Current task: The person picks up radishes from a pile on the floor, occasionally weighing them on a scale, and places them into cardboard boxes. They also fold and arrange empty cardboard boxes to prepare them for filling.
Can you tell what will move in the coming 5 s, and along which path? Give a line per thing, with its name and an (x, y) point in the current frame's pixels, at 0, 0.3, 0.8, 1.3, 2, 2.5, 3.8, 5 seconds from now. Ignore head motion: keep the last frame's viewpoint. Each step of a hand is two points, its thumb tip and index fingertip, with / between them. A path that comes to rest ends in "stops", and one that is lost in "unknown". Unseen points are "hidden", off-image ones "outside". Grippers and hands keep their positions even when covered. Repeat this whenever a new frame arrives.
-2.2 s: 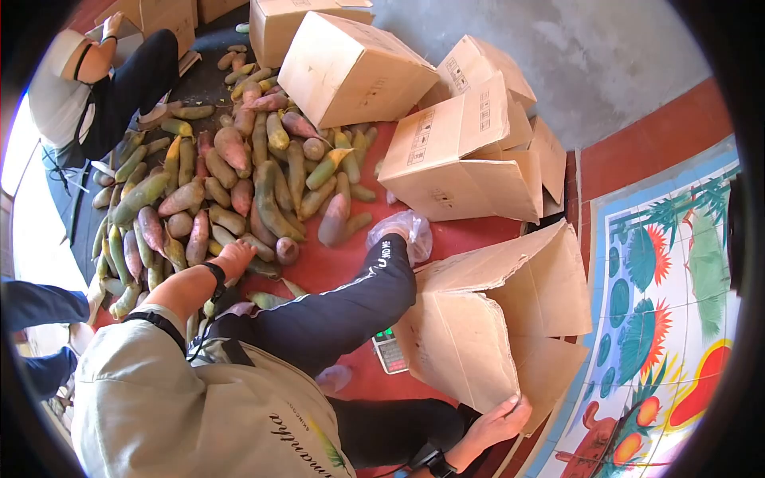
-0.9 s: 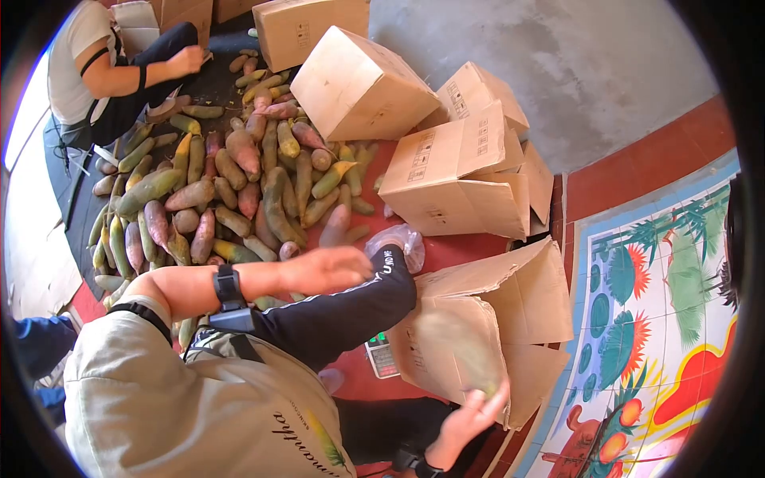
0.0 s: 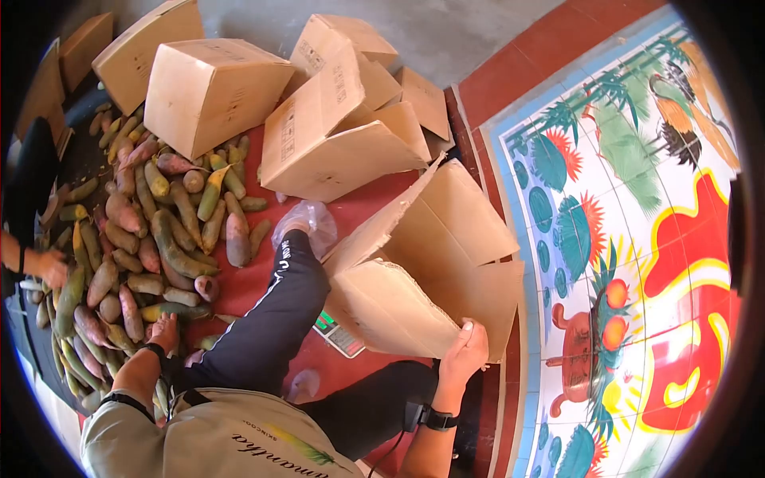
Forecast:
long green radish: hidden hidden (165, 292) (219, 279) (328, 347) (435, 296) hidden hidden
pink radish: (149, 255) (149, 255) (149, 255) (149, 255) (149, 255) (149, 255) (154, 281) (149, 263)
left hand: (174, 334)/(169, 318) (179, 345)/(172, 321) (151, 288)/(140, 272) (186, 262)/(182, 257) (251, 303)/(269, 293) (216, 293)/(216, 271) (130, 274)/(122, 258) (208, 355)/(201, 338)
right hand: (470, 323)/(466, 321) (468, 327)/(465, 324) (466, 331)/(469, 324) (447, 352)/(460, 342) (362, 389)/(393, 363) (467, 325)/(476, 313) (437, 318)/(451, 307) (411, 367)/(419, 361)

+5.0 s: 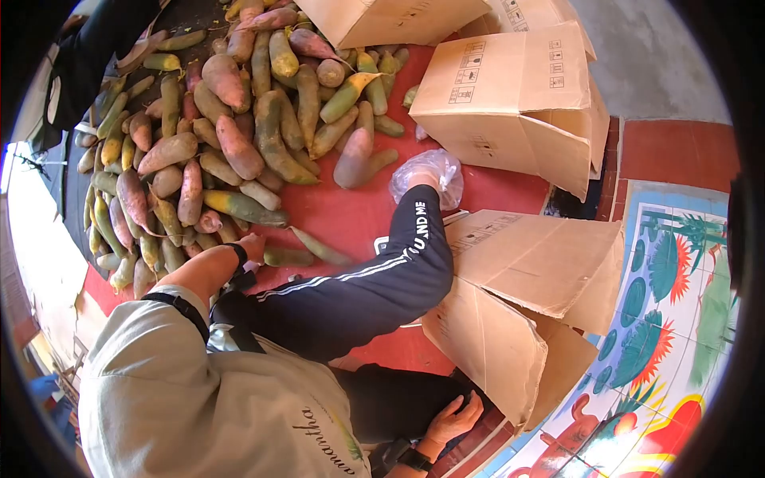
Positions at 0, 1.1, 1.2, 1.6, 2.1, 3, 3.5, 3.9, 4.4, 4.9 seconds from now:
green and yellow radish: (285, 256) (299, 185) (298, 186) (361, 309) (488, 398) hidden hidden hidden hidden hidden
left hand: (262, 263)/(262, 240) (308, 192)/(287, 183) (301, 187)/(278, 175) (318, 295)/(330, 264) (361, 360)/(384, 331) (242, 233)/(243, 232) (271, 220)/(269, 219) (276, 213)/(276, 209) (277, 203)/(276, 198) (267, 203)/(266, 198)
right hand: (466, 397)/(474, 394) (466, 400)/(474, 395) (466, 401)/(474, 396) (468, 416)/(492, 406) (484, 452)/(522, 442) (526, 417)/(540, 414) (471, 440)/(486, 444) (454, 438)/(466, 442) (447, 430)/(460, 433) (446, 429)/(460, 432)

